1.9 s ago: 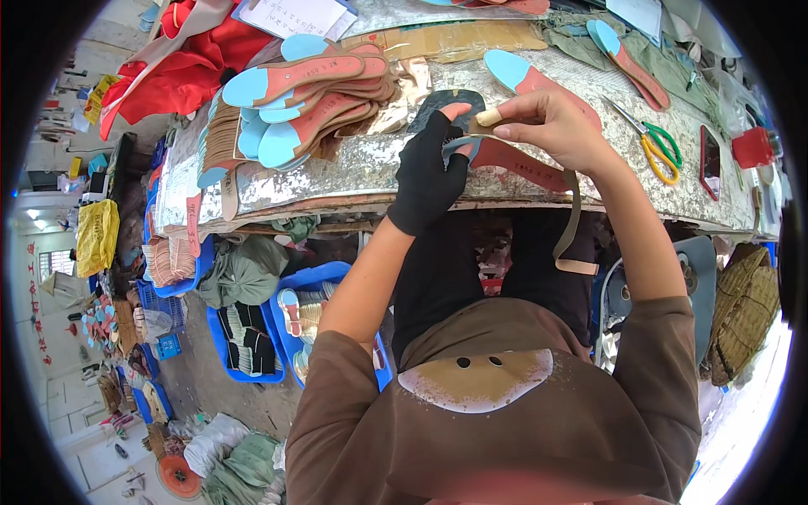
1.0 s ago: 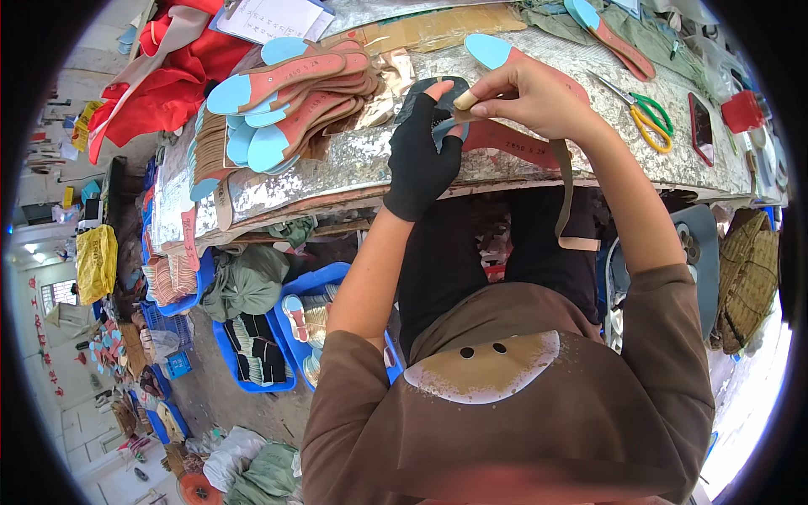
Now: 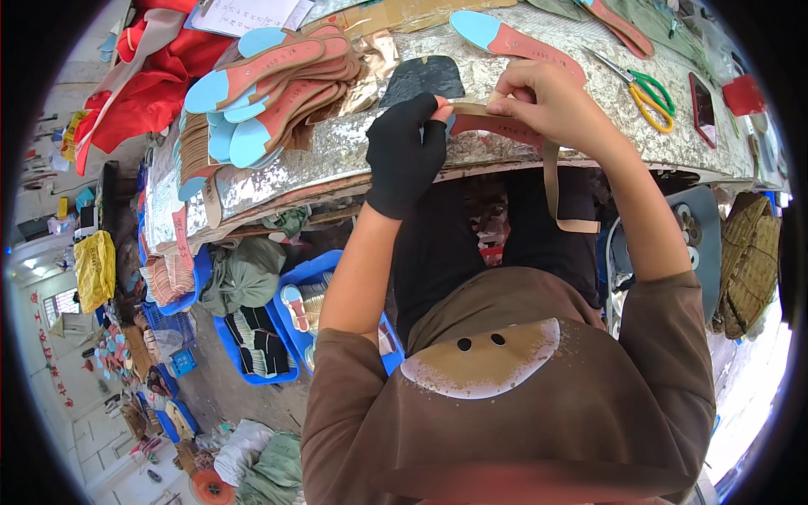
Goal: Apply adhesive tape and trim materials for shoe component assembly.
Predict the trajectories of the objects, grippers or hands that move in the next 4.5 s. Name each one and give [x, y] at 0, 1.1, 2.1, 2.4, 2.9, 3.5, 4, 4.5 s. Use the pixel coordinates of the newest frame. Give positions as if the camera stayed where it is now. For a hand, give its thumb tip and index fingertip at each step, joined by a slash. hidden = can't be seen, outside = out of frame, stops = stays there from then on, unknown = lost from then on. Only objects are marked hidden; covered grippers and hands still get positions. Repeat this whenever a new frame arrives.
pink insole with blue toe: [495, 126] [529, 136] [393, 226] [416, 215] [446, 209] [420, 224] [424, 182] [403, 188]
short tan tape strip: [550, 158] [588, 195] [427, 200] [458, 191] [486, 199] [537, 207] [529, 199] [542, 223]
left hand: [444, 108]/[441, 102] [512, 130]/[520, 122] [372, 202]/[380, 186] [421, 183]/[410, 160] [453, 176]/[456, 181] [450, 203]/[443, 194] [457, 198]/[481, 188] [416, 210]/[432, 208]
right hand: [495, 109]/[504, 103] [555, 132]/[564, 128] [430, 201]/[434, 188] [435, 196]/[439, 184] [473, 215]/[486, 203] [486, 204]/[483, 193] [514, 192]/[500, 181] [616, 214]/[616, 215]

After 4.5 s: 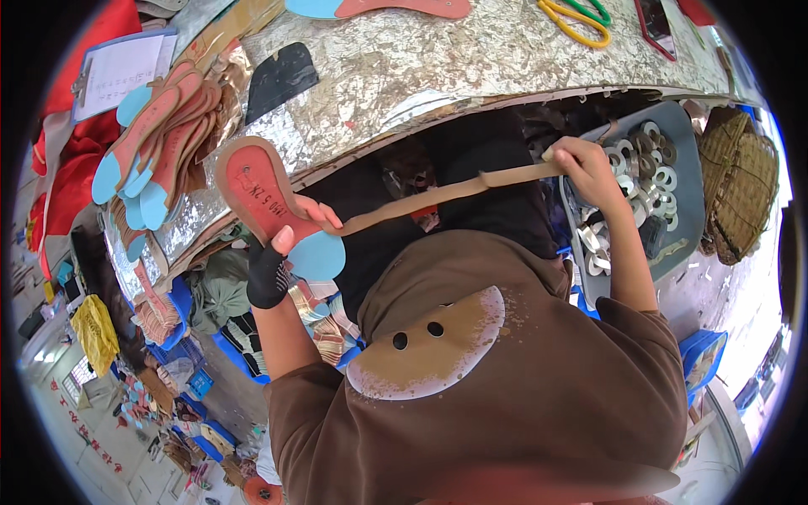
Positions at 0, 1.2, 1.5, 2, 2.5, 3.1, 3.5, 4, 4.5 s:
pink insole with blue toe: [275, 210] [310, 156] [365, 204] [348, 243] [313, 233] [306, 231] [311, 216] [312, 226] [313, 206]
scissors with green and yellow handles: [571, 15] [436, 232] [438, 225] [455, 226] [468, 201] [497, 136] [537, 13] stops
short tan tape strip: [442, 194] [421, 177] [438, 179] [451, 176] [446, 171] stops
left hand: [286, 233]/[317, 212] [326, 157]/[328, 145] [371, 188]/[367, 164] [365, 203]/[359, 182] [343, 208]/[341, 180] [344, 208]/[343, 186] [358, 200]/[356, 189] [360, 209]/[360, 202] [363, 200]/[359, 194]
right hand: [554, 153]/[555, 153] [430, 268]/[427, 213] [428, 248]/[426, 209] [447, 261]/[443, 222] [469, 243]/[449, 188] [485, 161]/[487, 126] [448, 114]/[439, 95] [399, 196]/[391, 195] [386, 212]/[413, 207]

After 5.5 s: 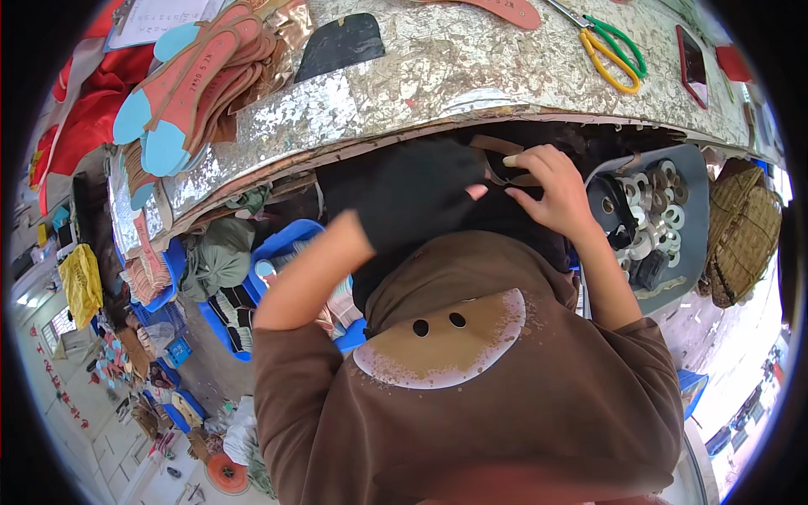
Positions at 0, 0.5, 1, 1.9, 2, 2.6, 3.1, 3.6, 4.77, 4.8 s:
pink insole with blue toe: [499, 8] [499, 8] [499, 8] [499, 8] [499, 8] [454, 27] [432, 77] [424, 80] [441, 79] [441, 81]
short tan tape strip: [508, 164] [519, 192] [509, 199] [476, 180] [468, 158] [527, 182] [514, 117] [510, 116] [447, 65] [447, 65]
left hand: [476, 189]/[476, 162] [499, 206]/[491, 202] [448, 227]/[441, 230] [432, 177]/[440, 174] [442, 160]/[444, 158] [393, 25]/[385, 10] [387, 76]/[373, 31] [390, 73]/[373, 32] [417, 65]/[427, 56] [415, 65]/[427, 55]
right hand: [520, 184]/[519, 163] [519, 191]/[524, 187] [563, 174]/[577, 188] [464, 158]/[464, 185] [468, 152]/[474, 169] [472, 136]/[462, 128] [401, 48]/[401, 38] [399, 49]/[400, 44] [458, 62]/[473, 55] [463, 65]/[479, 58]

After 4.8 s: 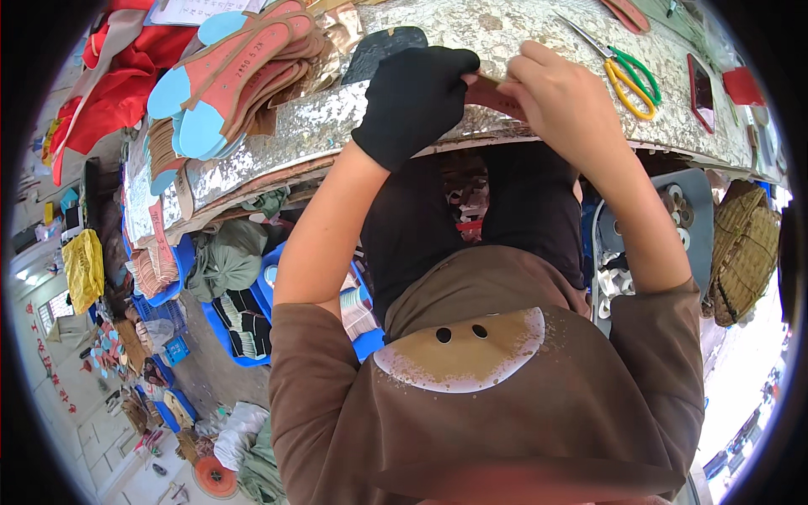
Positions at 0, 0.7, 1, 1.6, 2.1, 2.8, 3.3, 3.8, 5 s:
pink insole with blue toe: [490, 97] [535, 115] [547, 134] [430, 207] [414, 197] [419, 198] [432, 183] [433, 188] [423, 144]
short tan tape strip: [495, 83] [539, 106] [547, 129] [489, 167] [503, 141] [448, 164] [452, 145] [461, 186] [509, 180]
left hand: [464, 80]/[475, 73] [509, 108]/[520, 97] [533, 135]/[518, 120] [442, 196]/[436, 177] [417, 190]/[414, 175] [401, 168]/[407, 155] [438, 148]/[438, 132] [439, 151]/[442, 154] [445, 159]/[469, 161]
right hand: [508, 85]/[523, 80] [559, 111]/[570, 108] [562, 124]/[582, 129] [520, 167]/[522, 159] [532, 123]/[532, 114] [457, 175]/[464, 165] [445, 164]/[459, 151] [465, 198]/[479, 188] [521, 166]/[497, 157]

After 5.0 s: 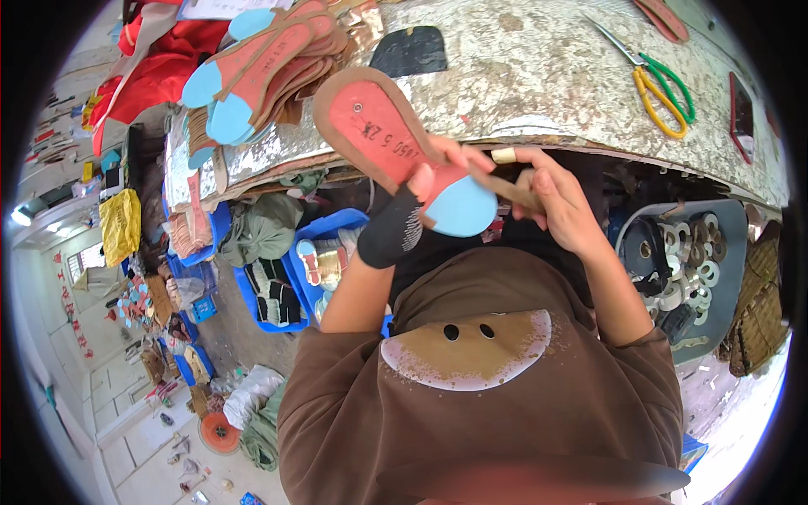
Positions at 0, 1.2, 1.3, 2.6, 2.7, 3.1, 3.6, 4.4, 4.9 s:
pink insole with blue toe: [404, 154] [354, 156] [353, 163] [394, 212] [405, 210] [247, 59] stops
scissors with green and yellow handles: [650, 80] [499, 253] [476, 249] [591, 66] stops
short tan tape strip: [505, 189] [419, 168] [427, 163] hidden hidden hidden hidden hidden hidden
long tan tape strip: hidden hidden hidden hidden hidden hidden [768, 209] [760, 210] [681, 277]
left hand: [429, 168]/[463, 168] [373, 162]/[385, 158] [379, 163]/[385, 153] [438, 208]/[424, 199] [431, 206]/[423, 192] [271, 76]/[264, 63] [328, 100]/[312, 61] [476, 201]/[482, 175] [602, 296]/[608, 279]
right hand: [523, 175]/[503, 164] [498, 301]/[486, 210] [471, 290]/[466, 228] [454, 216]/[473, 219] [457, 222]/[474, 225] [463, 226]/[476, 219] [756, 212]/[747, 206] [752, 215]/[746, 217] [740, 271]/[709, 242]

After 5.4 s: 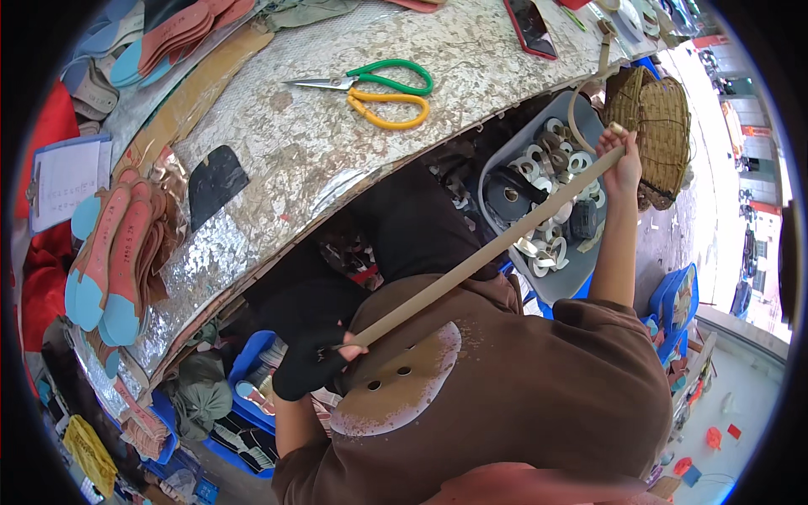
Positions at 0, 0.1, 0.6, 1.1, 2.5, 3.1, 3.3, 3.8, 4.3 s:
scissors with green and yellow handles: [371, 92] [371, 92] [371, 92] [365, 92] [406, 272] [415, 282] [412, 282] [406, 164] [382, 66]
long tan tape strip: [490, 250] [473, 258] [430, 236] [416, 253] [436, 231] [437, 238] [434, 237] [421, 250] [422, 232]
left hand: [360, 355]/[360, 352] [348, 359]/[354, 358] [314, 244]/[361, 243] [355, 272]/[356, 243] [349, 267]/[340, 263] [364, 274]/[365, 271] [370, 277]/[371, 276] [341, 289]/[339, 287] [339, 228]/[325, 200]
right hand: [633, 133]/[611, 127] [608, 134]/[589, 136] [479, 140]/[481, 133] [418, 84]/[395, 67] [429, 305]/[400, 258] [434, 308]/[409, 270] [431, 307]/[404, 269] [430, 173]/[408, 131] [360, 197]/[352, 195]

